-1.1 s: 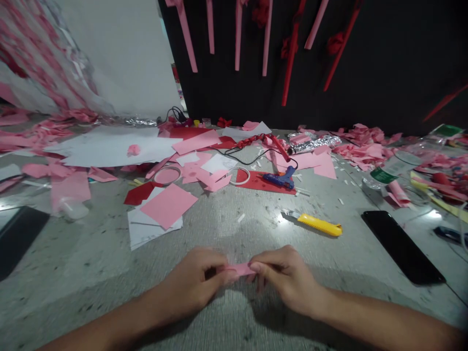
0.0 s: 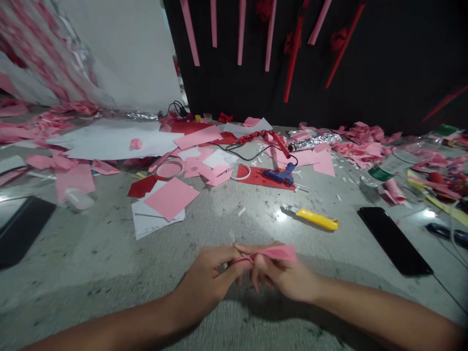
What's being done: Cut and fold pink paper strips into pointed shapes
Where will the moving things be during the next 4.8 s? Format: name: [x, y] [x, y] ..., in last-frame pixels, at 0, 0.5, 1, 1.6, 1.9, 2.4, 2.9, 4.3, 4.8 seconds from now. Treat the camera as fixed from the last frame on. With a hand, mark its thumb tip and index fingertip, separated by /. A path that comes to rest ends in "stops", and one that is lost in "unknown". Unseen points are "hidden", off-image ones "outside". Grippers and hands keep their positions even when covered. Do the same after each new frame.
folded pink paper strip: [269, 254] [255, 247] [250, 243] [246, 242] [247, 241] [249, 252] [249, 257] [237, 259] [245, 251]
left hand: [249, 260]/[245, 287] [241, 253]/[229, 282] [239, 250]/[231, 273] [237, 248]/[227, 273] [237, 241]/[232, 265] [246, 253]/[246, 255] [247, 257]/[245, 268] [237, 245]/[232, 249] [241, 250]/[240, 263]
right hand: [255, 259]/[228, 252] [259, 240]/[259, 277] [262, 233]/[256, 264] [259, 234]/[250, 242] [259, 233]/[251, 243] [248, 254]/[244, 266] [246, 259]/[247, 274] [247, 252]/[247, 267] [254, 244]/[247, 260]

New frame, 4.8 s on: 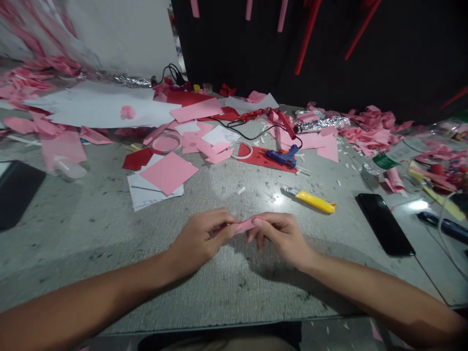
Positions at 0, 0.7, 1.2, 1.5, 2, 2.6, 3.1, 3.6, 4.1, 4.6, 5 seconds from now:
folded pink paper strip: [244, 226] [243, 220] [243, 223] [243, 224] [241, 226] [243, 228] [240, 229] [245, 219] [235, 234] [242, 244] [250, 243]
left hand: [239, 225]/[238, 237] [236, 224]/[244, 217] [233, 222]/[239, 214] [233, 221]/[239, 219] [219, 215]/[228, 222] [235, 222]/[234, 232] [233, 221]/[232, 234] [234, 225]/[236, 223] [239, 240]/[237, 230] [236, 231]/[234, 247] [244, 252]/[245, 243]
right hand: [253, 220]/[245, 235] [253, 228]/[245, 208] [251, 219]/[250, 234] [255, 221]/[244, 217] [269, 213]/[249, 218] [248, 226]/[244, 235] [247, 226]/[244, 242] [254, 214]/[249, 231] [245, 237]/[237, 223] [248, 240]/[231, 227] [246, 239]/[238, 239]

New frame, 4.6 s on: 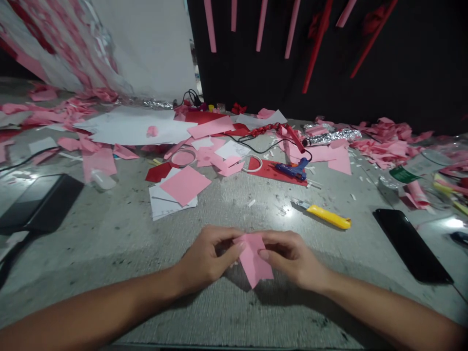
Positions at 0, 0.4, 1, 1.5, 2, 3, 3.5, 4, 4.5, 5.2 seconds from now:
folded pink paper strip: [254, 258] [262, 257] [256, 254] [257, 244] [262, 263] [261, 254] [266, 262] [263, 259] [257, 260] [249, 259]
left hand: [248, 244]/[246, 260] [257, 266]/[257, 257] [248, 245]/[249, 253] [252, 244]/[253, 252] [255, 263]/[250, 276] [252, 255]/[248, 267] [258, 266]/[260, 274] [254, 270]/[251, 282] [252, 249]/[237, 267] [245, 248]/[231, 257]
right hand: [260, 254]/[243, 240] [258, 253]/[250, 253] [255, 270]/[252, 266] [254, 259]/[252, 265] [260, 247]/[262, 252] [268, 237]/[266, 242] [270, 270]/[257, 256] [268, 252]/[267, 260] [261, 242]/[254, 229] [260, 249]/[248, 248]

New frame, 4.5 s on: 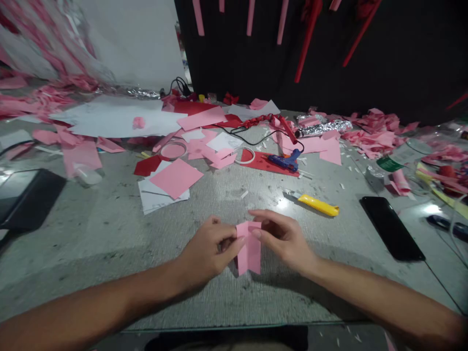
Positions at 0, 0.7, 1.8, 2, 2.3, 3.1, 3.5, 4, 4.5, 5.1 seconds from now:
left hand: [243, 237]/[230, 255] [238, 237]/[224, 246] [238, 226]/[231, 230] [237, 232]/[235, 233] [232, 240]/[240, 234] [230, 249]/[245, 235] [232, 248]/[246, 236] [231, 249]/[243, 236] [232, 244]/[241, 232] [228, 244]/[240, 236]
right hand: [252, 230]/[246, 219] [252, 238]/[240, 237] [251, 247]/[240, 241] [251, 246]/[239, 240] [251, 247]/[242, 242] [251, 247]/[243, 243] [252, 244]/[245, 244] stops

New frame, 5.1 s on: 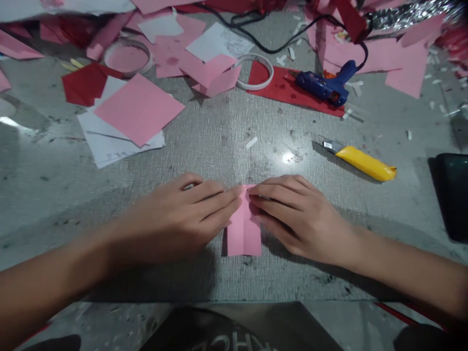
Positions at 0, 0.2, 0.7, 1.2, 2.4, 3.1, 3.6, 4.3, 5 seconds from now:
left hand: [222, 214]/[241, 203] [221, 216]/[239, 206] [224, 218]/[241, 206] [219, 213]/[235, 202] [223, 222]/[243, 201] [216, 215]/[242, 205] [228, 234]/[241, 204] [227, 230]/[241, 203] [226, 228]/[244, 203]
right hand: [260, 218]/[250, 211] [260, 217]/[250, 211] [259, 218]/[250, 212] [259, 218]/[248, 210] [259, 218]/[251, 211] [265, 208]/[254, 200] [264, 213]/[249, 203] [255, 222]/[247, 199] [254, 224]/[246, 210]

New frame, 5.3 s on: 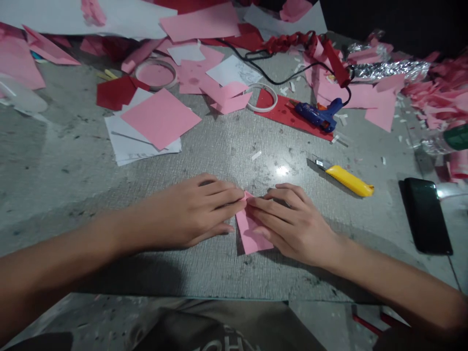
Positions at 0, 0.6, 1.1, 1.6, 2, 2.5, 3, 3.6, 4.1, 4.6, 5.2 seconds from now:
folded pink paper strip: [252, 225] [252, 226] [253, 225] [254, 226] [254, 226] [254, 227] [252, 223] [250, 206] [245, 200] [245, 191] [242, 186]
left hand: [230, 228]/[247, 206] [232, 228]/[248, 207] [232, 225]/[246, 206] [236, 227]/[249, 203] [238, 227]/[249, 203] [238, 229]/[248, 205] [238, 225]/[247, 204] [236, 232]/[246, 221] [230, 234]/[241, 221] [235, 227]/[240, 218] [240, 195]/[239, 194]
right hand: [255, 226]/[246, 215] [259, 224]/[248, 214] [261, 217]/[250, 204] [260, 216]/[250, 202] [259, 214]/[251, 200] [266, 216]/[261, 213] [259, 236]/[257, 235] [255, 198]/[253, 195] [253, 200]/[246, 201] [258, 202]/[251, 205] [247, 195]/[235, 196]

